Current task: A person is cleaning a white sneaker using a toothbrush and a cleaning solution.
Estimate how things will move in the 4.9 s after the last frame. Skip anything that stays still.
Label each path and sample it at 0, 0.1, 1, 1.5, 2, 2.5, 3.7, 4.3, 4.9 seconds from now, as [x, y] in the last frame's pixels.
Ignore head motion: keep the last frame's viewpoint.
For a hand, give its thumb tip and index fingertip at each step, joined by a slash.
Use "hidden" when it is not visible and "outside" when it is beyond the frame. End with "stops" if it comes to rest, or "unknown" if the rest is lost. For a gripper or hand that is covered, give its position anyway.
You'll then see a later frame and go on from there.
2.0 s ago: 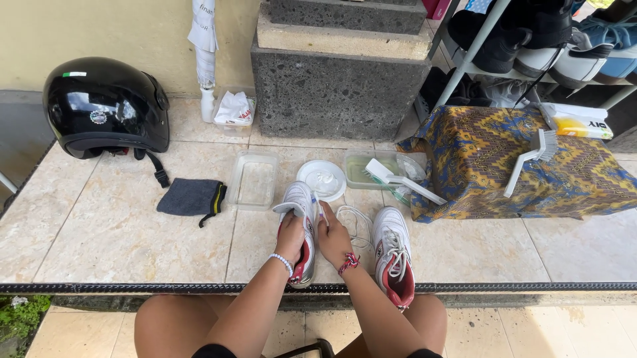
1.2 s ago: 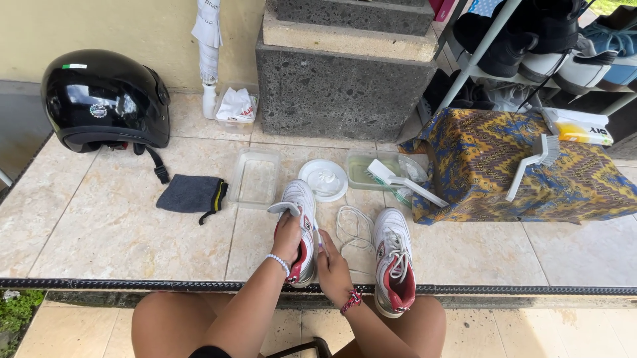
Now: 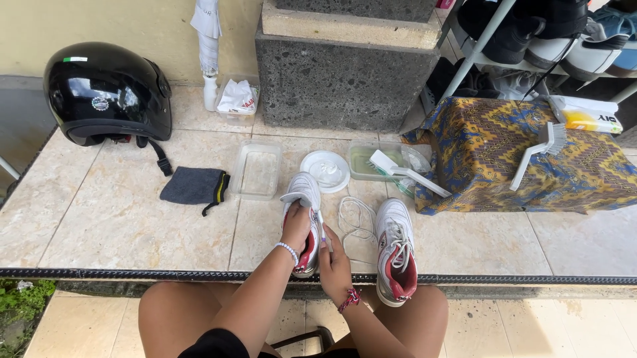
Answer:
purple and white toothbrush: [322, 233] [324, 234] [321, 221] [320, 222] [321, 227] [317, 228] [326, 234] [319, 225] [321, 214]
right hand: [324, 244]/[322, 225] [326, 246]/[325, 226] [323, 229]/[318, 208] [326, 233]/[320, 216] [326, 235]/[318, 217] [323, 239]/[315, 220] [337, 242]/[324, 226] [327, 233]/[316, 219] [325, 222]/[319, 206]

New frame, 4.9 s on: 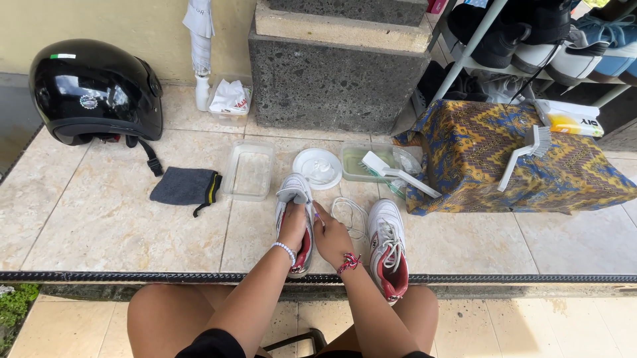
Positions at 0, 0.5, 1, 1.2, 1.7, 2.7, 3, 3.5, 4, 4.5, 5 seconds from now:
purple and white toothbrush: [315, 214] [314, 207] [320, 235] [316, 224] [315, 229] [314, 228] [315, 234] [313, 211] [308, 206] [312, 212] [315, 234]
right hand: [318, 221]/[312, 206] [316, 213]/[309, 197] [329, 244]/[317, 227] [320, 231]/[312, 212] [322, 238]/[312, 221] [322, 238]/[311, 221] [322, 242]/[310, 225] [317, 220]/[309, 202] [310, 213]/[304, 194] [315, 221]/[309, 202] [321, 247]/[315, 226]

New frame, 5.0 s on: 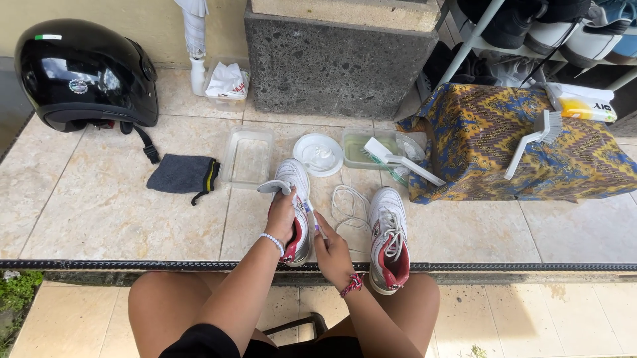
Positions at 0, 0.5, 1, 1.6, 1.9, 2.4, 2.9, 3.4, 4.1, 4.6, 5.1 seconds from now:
purple and white toothbrush: [315, 223] [357, 168] [363, 157] [334, 192] [313, 217] [312, 228] [312, 223] [313, 195] [311, 206] [305, 182] [314, 187]
left hand: [295, 184]/[290, 181] [295, 185]/[292, 184] [300, 183]/[298, 184] [298, 183]/[296, 184] [297, 184]/[295, 183] [297, 181]/[296, 181] [295, 183]/[293, 182] [302, 180]/[302, 181] [303, 186]/[303, 180] [305, 190]/[304, 182] [307, 202]/[308, 194]
right hand: [321, 236]/[315, 215] [357, 183]/[360, 171] [369, 169]/[370, 167] [347, 210]/[338, 201] [324, 239]/[319, 217] [317, 247]/[307, 218] [322, 240]/[314, 219] [317, 209]/[313, 187] [317, 218]/[310, 197] [314, 198]/[307, 180] [323, 202]/[315, 183]

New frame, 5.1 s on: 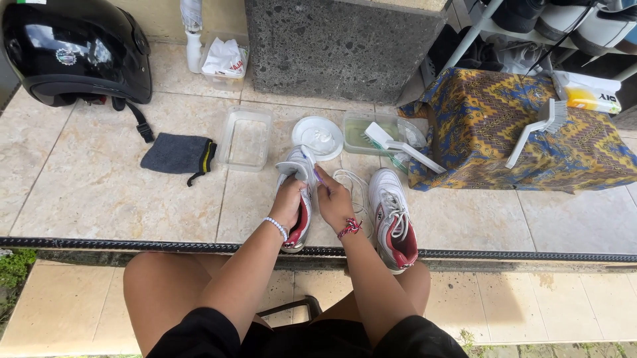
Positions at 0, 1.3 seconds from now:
left hand: [305, 186]/[307, 177] [306, 170]/[305, 171]

